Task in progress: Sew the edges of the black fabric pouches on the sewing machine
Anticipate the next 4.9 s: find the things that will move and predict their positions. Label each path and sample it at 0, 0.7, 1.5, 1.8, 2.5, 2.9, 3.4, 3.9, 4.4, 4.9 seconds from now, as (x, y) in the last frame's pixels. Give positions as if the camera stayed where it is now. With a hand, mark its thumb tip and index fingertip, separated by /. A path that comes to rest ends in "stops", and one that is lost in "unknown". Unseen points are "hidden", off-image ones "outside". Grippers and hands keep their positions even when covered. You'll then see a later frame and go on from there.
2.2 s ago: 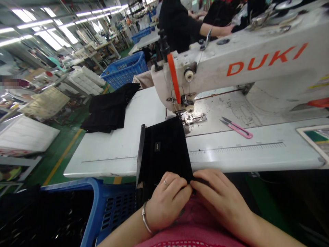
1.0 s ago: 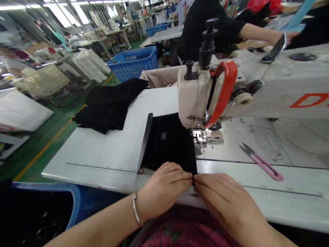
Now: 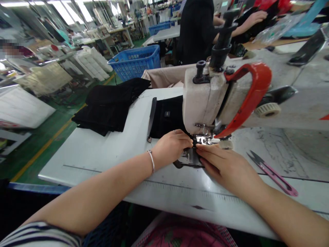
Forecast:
black fabric zipper pouch: (169, 120) (168, 116) (156, 169) (165, 182) (164, 168) (164, 161) (164, 138) (164, 126) (164, 131) (164, 125)
left hand: (187, 145)/(194, 147) (187, 138)/(192, 141) (188, 164)/(197, 155) (194, 173)/(200, 157) (201, 216)/(203, 186) (199, 196)/(203, 178) (192, 164)/(198, 156) (189, 152)/(192, 148) (193, 153)/(196, 154) (193, 144)/(195, 144)
right hand: (204, 161)/(197, 152) (206, 158)/(199, 154) (213, 148)/(213, 144) (208, 166)/(199, 162) (219, 196)/(228, 208) (210, 172)/(197, 167) (210, 163)/(197, 153) (213, 151)/(210, 149) (206, 159)/(201, 156) (206, 153)/(200, 149)

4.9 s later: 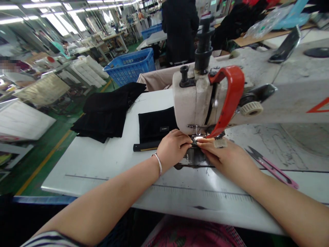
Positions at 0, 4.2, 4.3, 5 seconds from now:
right hand: (205, 152)/(198, 148) (239, 176)/(231, 172) (236, 173)/(231, 167) (235, 170)/(231, 160)

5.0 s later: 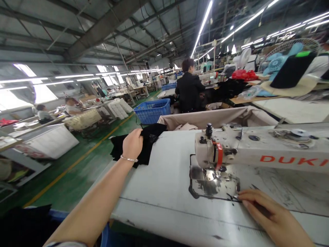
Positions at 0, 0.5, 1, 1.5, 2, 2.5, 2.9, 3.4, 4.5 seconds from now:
black fabric zipper pouch: (140, 145) outside (185, 243) outside outside outside outside (181, 220) (183, 193)
left hand: (141, 136)/(144, 132) (141, 186)/(137, 195) outside/(192, 204) outside/(194, 219) (195, 243)/(195, 239) (195, 240)/(192, 232) (193, 232)/(192, 223) (193, 185)/(190, 188) (203, 182)/(209, 178)
right hand: (247, 207)/(242, 198) (175, 228)/(175, 185) (198, 223)/(196, 202) outside/(218, 240) outside outside outside (204, 216)/(195, 212) (215, 198)/(208, 195)

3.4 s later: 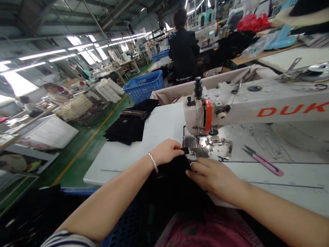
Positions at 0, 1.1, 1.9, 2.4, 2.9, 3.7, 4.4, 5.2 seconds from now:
black fabric zipper pouch: (175, 182) (177, 160) (175, 158) (175, 155) (175, 154) (179, 154) (176, 154) (177, 155)
left hand: (185, 153)/(183, 156) (195, 149)/(202, 145) (197, 152)/(202, 146) (154, 157)/(170, 148) (194, 178)/(202, 172) (187, 167)/(197, 161) (196, 182)/(205, 176) (204, 188)/(210, 183)
right hand: (195, 177)/(187, 174) (206, 161)/(200, 160) (207, 162)/(201, 162) (209, 172)/(198, 170) (213, 147)/(212, 144) (212, 192)/(213, 187) (214, 191)/(209, 190) (220, 192)/(211, 188)

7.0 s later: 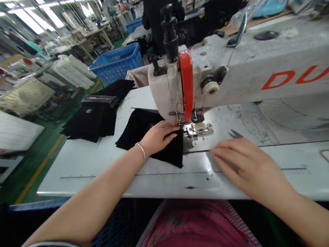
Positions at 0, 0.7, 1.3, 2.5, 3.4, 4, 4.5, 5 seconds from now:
black fabric zipper pouch: (153, 136) (151, 132) (153, 141) (150, 131) (148, 115) (143, 148) (164, 181) (163, 177)
pink thread snips: (242, 139) (196, 129) (230, 123) (250, 139) stops
left hand: (177, 134)/(181, 128) (175, 130)/(180, 127) (179, 142)/(183, 134) (181, 153)/(186, 154) (177, 130)/(181, 130) (173, 135)/(176, 126) (179, 145)/(185, 138) (187, 221)/(194, 175)
right hand: (218, 161)/(211, 151) (196, 127)/(198, 124) (224, 127)/(224, 117) (196, 160)/(186, 156) (192, 145)/(186, 140) (200, 139)/(198, 136) (194, 152)/(183, 148) (206, 180)/(213, 189)

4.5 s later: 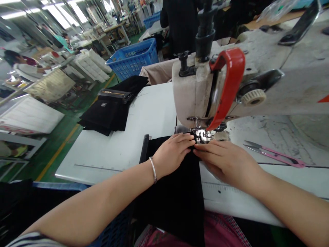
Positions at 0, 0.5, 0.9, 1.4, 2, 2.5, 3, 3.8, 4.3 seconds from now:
left hand: (190, 149)/(197, 143) (192, 232)/(205, 185) (175, 224)/(190, 203) (152, 233)/(151, 222) (165, 235)/(168, 221) outside/(212, 243) outside/(210, 245) (199, 243)/(202, 236) (170, 206)/(188, 191)
right hand: (205, 160)/(194, 154) (218, 193)/(225, 204) (200, 235)/(193, 224) outside/(197, 241) outside/(199, 246) outside outside outside outside/(201, 242)

